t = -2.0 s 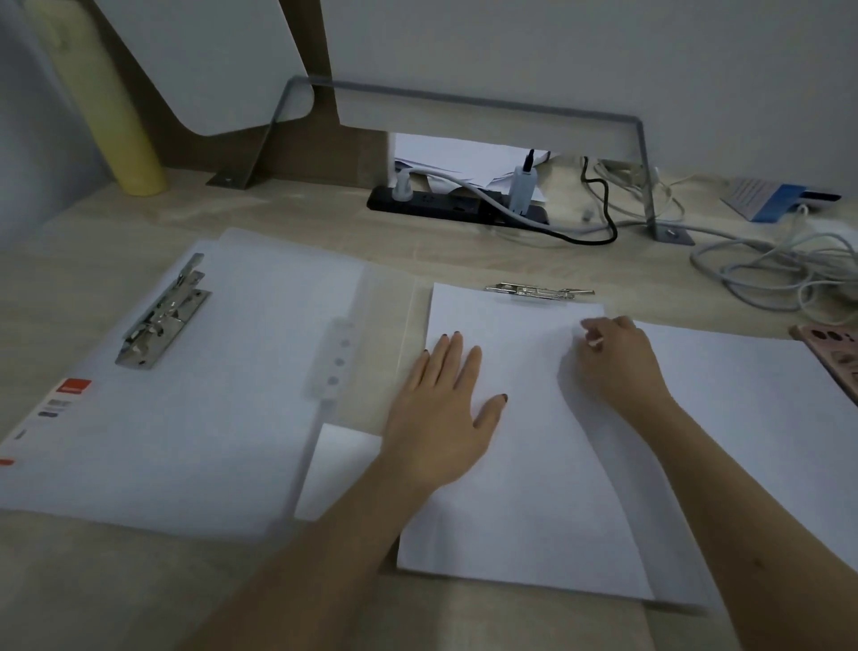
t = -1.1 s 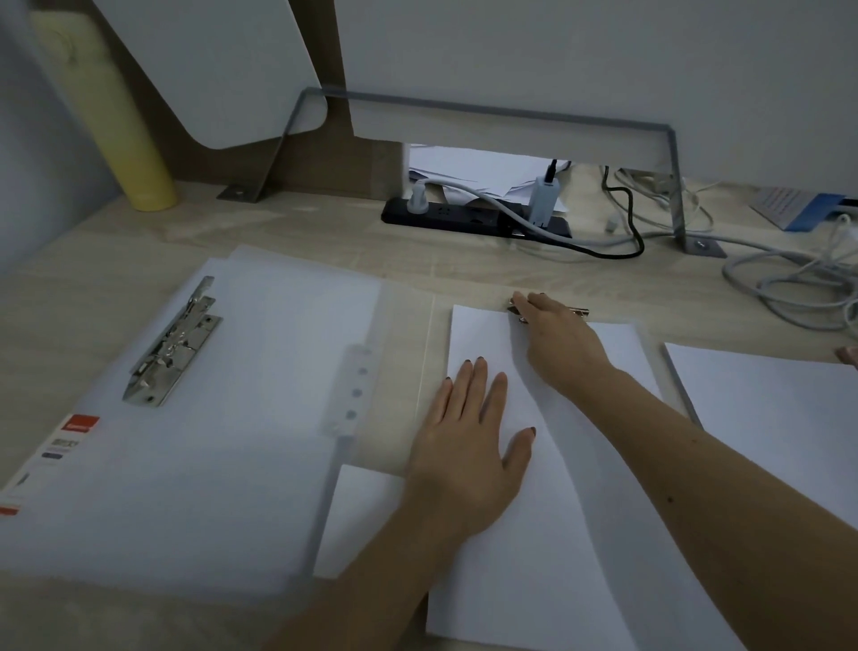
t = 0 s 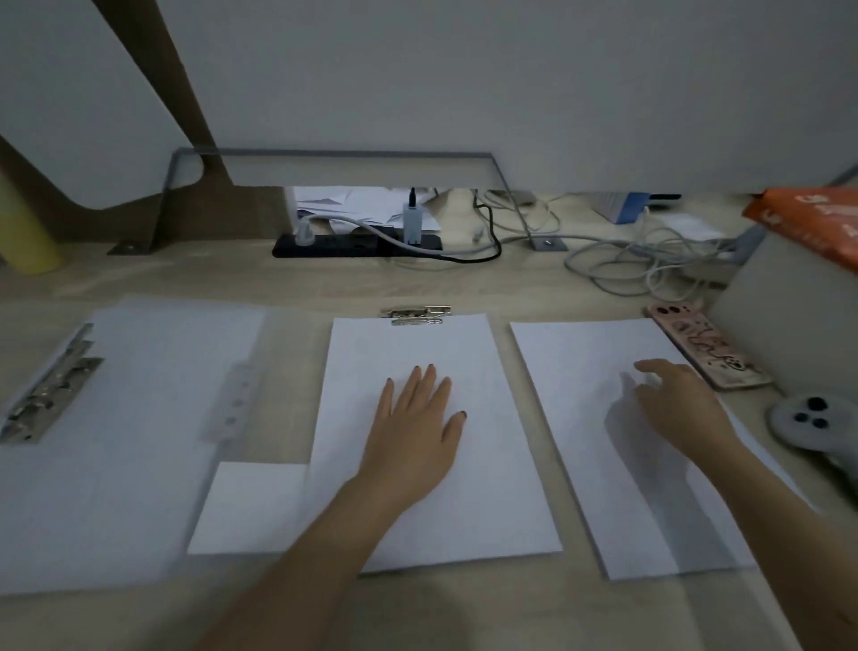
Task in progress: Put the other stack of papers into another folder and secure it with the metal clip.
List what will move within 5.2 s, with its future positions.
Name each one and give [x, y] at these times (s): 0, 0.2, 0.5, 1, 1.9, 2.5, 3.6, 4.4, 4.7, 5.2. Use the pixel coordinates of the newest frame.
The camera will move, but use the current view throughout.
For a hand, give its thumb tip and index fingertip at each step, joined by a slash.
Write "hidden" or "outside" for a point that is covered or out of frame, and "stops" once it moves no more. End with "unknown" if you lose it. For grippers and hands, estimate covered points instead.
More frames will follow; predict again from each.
stack of white paper: [630, 436] [630, 436] [650, 439] [654, 443] [470, 352] [173, 404] [159, 436] [166, 438] stops
translucent folder with metal clips: [265, 436] [265, 436] [265, 436] [265, 436] [265, 436] [265, 436] [266, 457] [274, 459] [286, 458] [274, 460]
left hand: [458, 404]/[446, 364] [571, 436]/[551, 388] [588, 467]/[561, 401] [582, 470]/[560, 404] [368, 311]/[380, 292] outside [4, 330]/[56, 344] [3, 378]/[67, 440] [29, 416]/[65, 432] [26, 427]/[49, 447]
right hand: [641, 381]/[635, 362] [706, 407]/[708, 403] [727, 412]/[732, 420] [729, 401]/[721, 399] [572, 299]/[552, 287] [273, 382]/[259, 372] [239, 400]/[245, 384] [246, 401]/[257, 386] stops

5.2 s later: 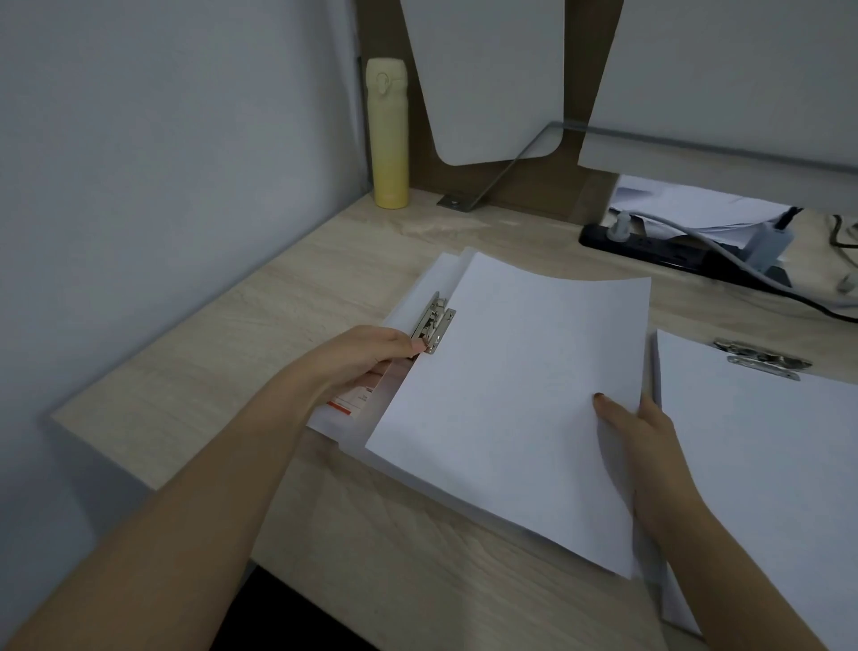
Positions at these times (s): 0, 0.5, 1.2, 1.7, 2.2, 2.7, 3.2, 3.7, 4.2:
translucent folder with metal clips: [630, 470] [656, 452] outside [828, 518] [773, 503] [581, 367] [470, 364] [467, 368] [447, 287]
translucent folder with red label: [335, 419] [335, 419] [335, 419] [335, 419] [335, 419] [335, 419] [335, 419] [436, 484] [420, 365]
left hand: [436, 345]/[431, 365] [415, 341]/[421, 361] outside [754, 460]/[694, 408] [681, 448]/[662, 440] [491, 318]/[489, 307] [386, 329]/[397, 324] [364, 375]/[366, 345] [359, 289]/[364, 277]
right hand: [596, 395]/[593, 375] [596, 423]/[589, 406] outside outside outside [699, 420]/[678, 393] [565, 393]/[557, 378] [520, 442]/[557, 390] [493, 348]/[526, 309]

